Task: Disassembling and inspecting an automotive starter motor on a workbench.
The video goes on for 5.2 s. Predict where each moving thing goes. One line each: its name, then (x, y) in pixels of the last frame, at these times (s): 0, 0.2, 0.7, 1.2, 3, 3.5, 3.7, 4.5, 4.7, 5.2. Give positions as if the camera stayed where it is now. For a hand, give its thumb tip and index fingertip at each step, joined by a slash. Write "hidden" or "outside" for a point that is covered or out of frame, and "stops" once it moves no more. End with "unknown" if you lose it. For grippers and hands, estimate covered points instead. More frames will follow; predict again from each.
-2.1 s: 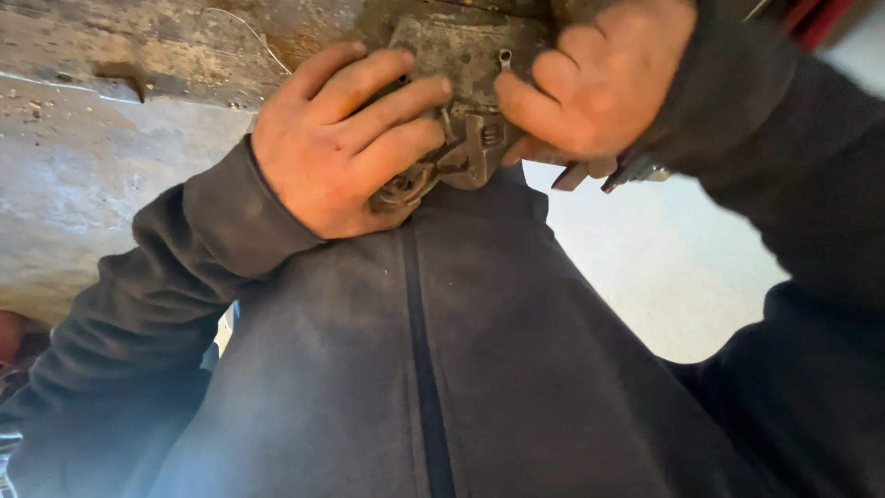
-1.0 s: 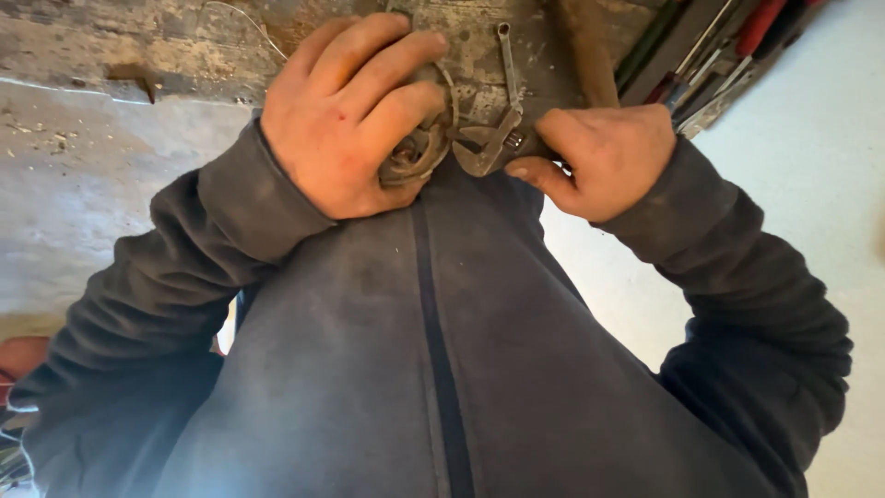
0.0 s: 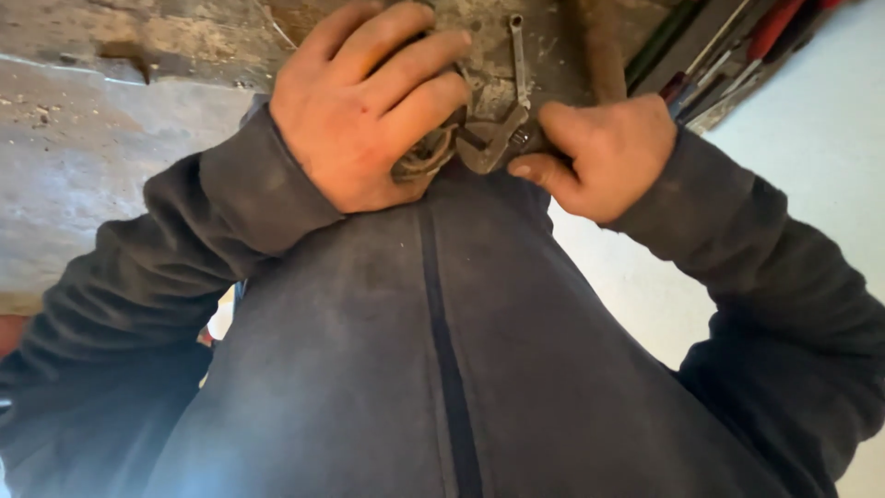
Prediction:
adjustable wrench: (514, 141) (513, 139) (494, 122) (497, 112) (396, 212) (535, 154) (517, 150) (488, 159) stops
round metal starter motor end cover: (422, 116) (419, 128) (412, 134) (413, 127) (473, 121) (434, 97) (434, 102) (438, 52) (442, 54) (445, 65)
left hand: (405, 154)/(450, 88) (409, 162)/(452, 95) (412, 176)/(440, 115) (409, 164)/(438, 103) (441, 176)/(463, 106) (429, 112)/(423, 110) (407, 88)/(433, 98) (403, 90)/(438, 99) (405, 96)/(441, 100) (407, 117)/(450, 117)
right hand: (513, 173)/(561, 150) (521, 162)/(575, 132) (523, 139)/(540, 73) (519, 150)/(536, 79) (438, 177)/(418, 165) (537, 193)/(564, 157) (499, 185)/(526, 158) (477, 188)/(484, 173) (478, 186)/(490, 167) (485, 189)/(490, 178)

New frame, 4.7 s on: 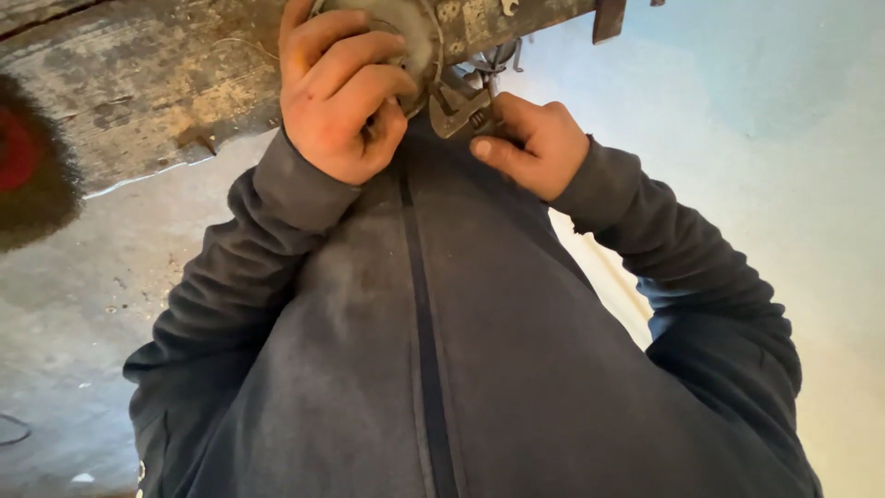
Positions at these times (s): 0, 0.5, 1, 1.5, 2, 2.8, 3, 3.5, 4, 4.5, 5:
adjustable wrench: (478, 119) (479, 123) (467, 126) (470, 139) (462, 145) (456, 140) (449, 138) (451, 131) (451, 113) (465, 91) (467, 138)
round metal starter motor end cover: (384, 48) (392, 56) (384, 57) (382, 62) (382, 64) (373, 70) (372, 70) (374, 70) (384, 74) (374, 88) (376, 74)
left hand: (377, 98)/(399, 82) (386, 114)/(414, 93) (380, 115)/(407, 100) (379, 118)/(404, 102) (377, 119)/(405, 100) (370, 122)/(398, 105) (366, 124)/(394, 107) (368, 123)/(395, 105) (369, 120)/(388, 84) (370, 116)/(353, 45) (363, 112)/(351, 56)
right hand: (478, 148)/(484, 131) (484, 146)/(490, 140) (475, 131)/(473, 157) (480, 148)/(473, 170) (473, 143)/(475, 176) (471, 133)/(460, 162) (459, 133)/(456, 163) (459, 130)/(464, 161) (458, 118)/(486, 104) (480, 110)/(492, 77) (476, 157)/(480, 154)

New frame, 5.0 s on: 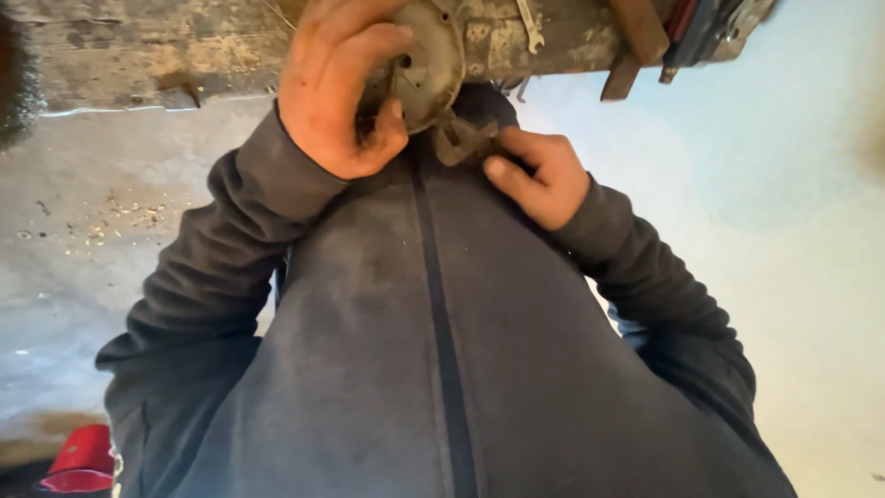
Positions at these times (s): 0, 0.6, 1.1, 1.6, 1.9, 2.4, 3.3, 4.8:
adjustable wrench: (484, 144) (477, 137) (465, 135) (457, 135) (463, 137) (475, 120) hidden (491, 158)
round metal starter motor end cover: (411, 62) (415, 64) (414, 66) (408, 69) (409, 67) (414, 77) (400, 102) (435, 99)
left hand: (387, 98)/(391, 38) (388, 90)/(404, 41) (386, 92)/(407, 47) (387, 96)/(404, 48) (391, 102)/(402, 50) (401, 110)/(397, 29) (418, 132)/(405, 23) (430, 127)/(443, 69)
right hand: (490, 165)/(493, 162) (489, 151)/(488, 180) (473, 142)/(464, 175) (470, 132)/(462, 184) (470, 142)/(461, 176) (490, 126)/(506, 129) unknown

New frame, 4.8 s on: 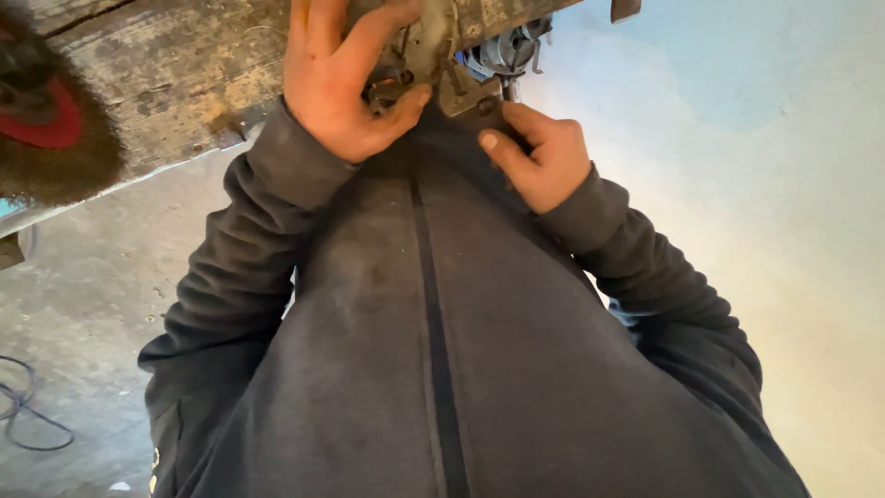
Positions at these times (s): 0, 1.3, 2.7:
adjustable wrench: (487, 108) (483, 86) (454, 97)
round metal starter motor end cover: (408, 50) (397, 20) (371, 35)
left hand: (413, 85)/(404, 11) (405, 80)/(403, 4) (384, 93)/(378, 21)
right hand: (487, 136)/(490, 115) (496, 92)/(487, 129) (459, 103)/(459, 145)

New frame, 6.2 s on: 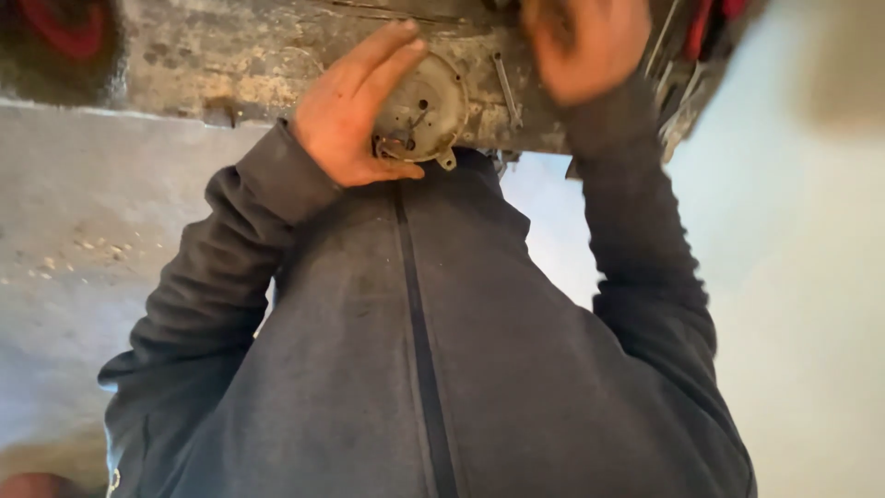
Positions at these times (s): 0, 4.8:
adjustable wrench: (559, 22) (433, 195)
right hand: (526, 49)/(526, 33) (436, 213)/(419, 208)

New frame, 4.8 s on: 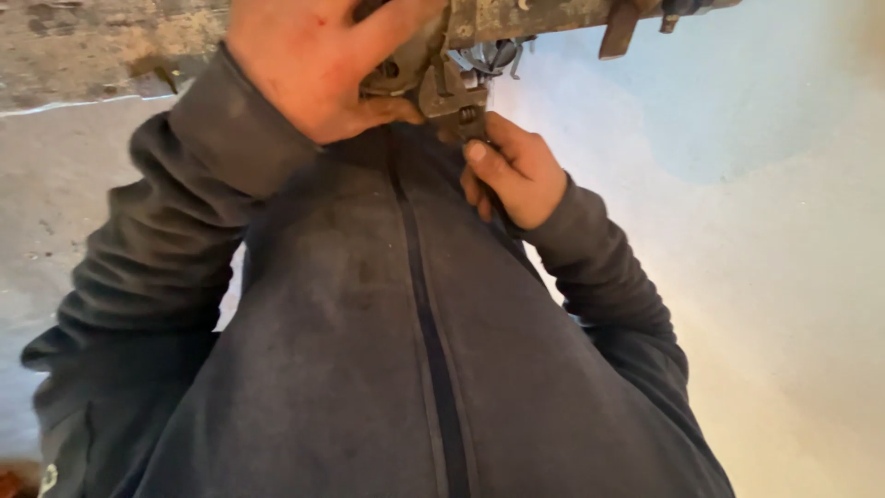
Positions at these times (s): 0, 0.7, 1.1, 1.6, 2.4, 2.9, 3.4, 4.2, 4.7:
adjustable wrench: (467, 116) (452, 112) (450, 87) (448, 49) (437, 119) (440, 115) (430, 118) (413, 125) (411, 126)
round metal starter motor end cover: hidden (392, 36) (390, 60) (377, 41) (369, 51) (362, 61) (372, 60) (342, 44) (341, 51)
right hand: (474, 143)/(449, 133) (464, 122)/(445, 136) (474, 95)/(477, 81) (476, 52)/(470, 26) (444, 155)/(443, 141) (454, 140)/(445, 129) unknown

